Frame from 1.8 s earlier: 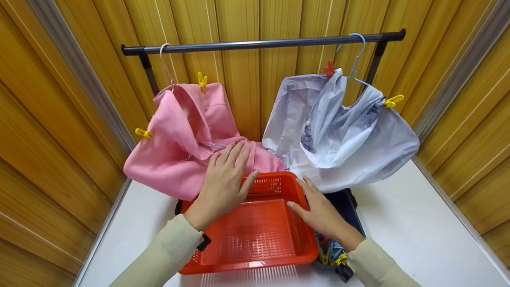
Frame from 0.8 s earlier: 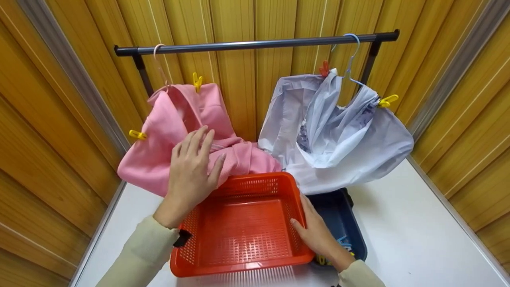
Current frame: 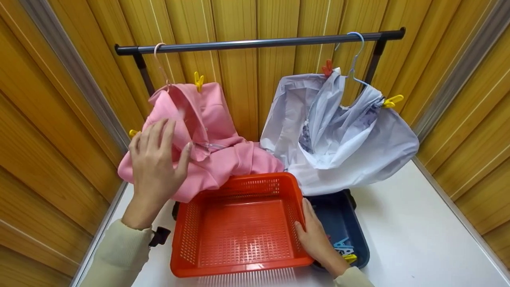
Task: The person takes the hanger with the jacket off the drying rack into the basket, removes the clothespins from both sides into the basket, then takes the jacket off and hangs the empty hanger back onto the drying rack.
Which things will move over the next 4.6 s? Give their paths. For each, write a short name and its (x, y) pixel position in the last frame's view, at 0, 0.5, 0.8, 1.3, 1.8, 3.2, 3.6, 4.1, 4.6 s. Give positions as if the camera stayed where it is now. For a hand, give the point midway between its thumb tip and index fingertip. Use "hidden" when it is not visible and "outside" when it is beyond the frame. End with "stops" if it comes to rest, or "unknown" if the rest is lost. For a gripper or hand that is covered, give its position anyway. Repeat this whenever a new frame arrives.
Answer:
left hand: (186, 135) (169, 134) (160, 132) (147, 132) (141, 134) (155, 147) (154, 150) (153, 149) (149, 146)

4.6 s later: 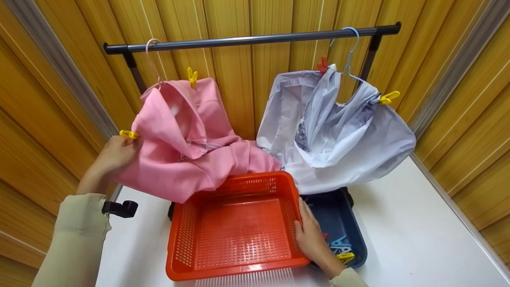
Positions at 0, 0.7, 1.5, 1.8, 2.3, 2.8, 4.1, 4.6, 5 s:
pink jacket: (182, 142) (183, 136) (186, 142) (187, 145) (190, 148) (194, 154) (203, 159) (206, 161) (208, 161)
pink hanger: (159, 77) (158, 71) (160, 83) (162, 89) (165, 97) (175, 106) (201, 122) (212, 129) (216, 135)
yellow clothespin: (192, 77) (192, 65) (194, 71) (194, 75) (196, 81) (206, 89) (227, 100) (235, 104) (238, 108)
yellow clothespin: (129, 135) (128, 131) (131, 149) (134, 157) (137, 166) (146, 173) (159, 182) (165, 185) (167, 189)
left hand: (141, 147) (138, 144) (140, 160) (141, 166) (147, 175) (151, 181) (162, 186) (168, 184) (170, 184)

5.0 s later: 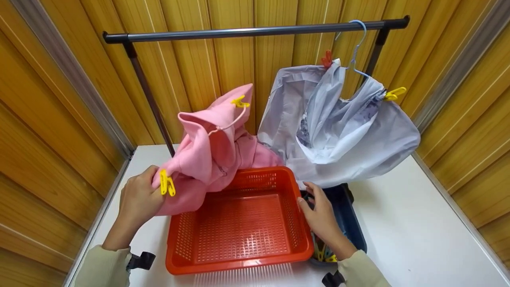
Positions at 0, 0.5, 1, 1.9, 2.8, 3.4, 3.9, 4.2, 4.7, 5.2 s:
pink hanger: (218, 129) (226, 140) (237, 154) (246, 170) (248, 179) stops
yellow clothespin: (240, 102) (247, 110) (256, 122) (262, 134) (265, 141) stops
yellow clothespin: (167, 183) (171, 188) (177, 194) (182, 202) (184, 208) stops
left hand: (171, 179) (173, 184) (178, 187) (183, 194) (185, 199) stops
right hand: (306, 193) (301, 186) (293, 182) (289, 173) (288, 166) (277, 157) stops

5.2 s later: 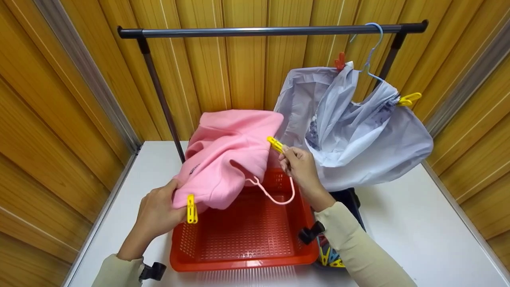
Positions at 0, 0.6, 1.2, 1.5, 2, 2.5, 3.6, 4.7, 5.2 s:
pink hanger: (256, 181) (256, 178) (257, 172) (257, 169) (258, 164) (258, 160) (258, 160) (257, 150) (260, 146)
yellow clothespin: (276, 144) (280, 147) (284, 153) (287, 157) (297, 166) (301, 174) (314, 186) (317, 203) (318, 214)
yellow clothespin: (192, 209) (194, 207) (196, 204) (197, 203) (199, 201) (202, 199) (202, 199) (206, 195) (212, 192)
left hand: (194, 199) (195, 198) (196, 197) (197, 196) (197, 194) (200, 192) (200, 193) (204, 190) (209, 190)
right hand: (286, 156) (291, 159) (296, 165) (299, 170) (308, 178) (312, 186) (324, 197) (325, 215) (323, 221)

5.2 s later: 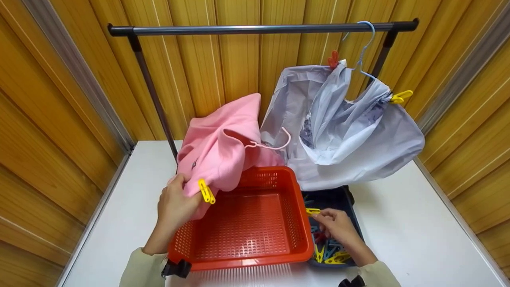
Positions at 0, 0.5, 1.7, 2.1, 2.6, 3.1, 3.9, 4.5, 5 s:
pink hanger: (254, 144) (256, 139) (262, 138) (264, 139) (266, 141) (267, 143) (269, 146) stops
yellow clothespin: (313, 212) (313, 219) hidden hidden hidden (313, 225) stops
yellow clothespin: (206, 191) (212, 189) (226, 190) (228, 191) (231, 193) (232, 194) (235, 196) stops
left hand: (204, 189) (210, 188) (223, 188) (224, 189) (227, 191) (229, 192) (231, 194) (231, 197) (231, 198)
right hand: (318, 218) (315, 227) (314, 208) (302, 206) (286, 204) (271, 207) (251, 213) (244, 215) (242, 215)

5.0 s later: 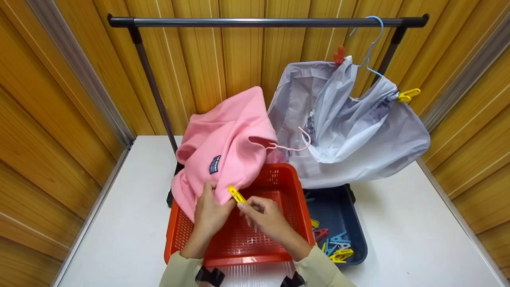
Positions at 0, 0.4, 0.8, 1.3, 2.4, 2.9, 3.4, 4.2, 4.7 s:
yellow clothespin: (237, 195) (237, 197) (238, 198) (240, 200) (252, 201) (259, 201) (269, 201) (294, 194) (311, 193)
right hand: (243, 212) (244, 214) (246, 214) (249, 216) (261, 217) (269, 218) (278, 218) (301, 210) (314, 206)

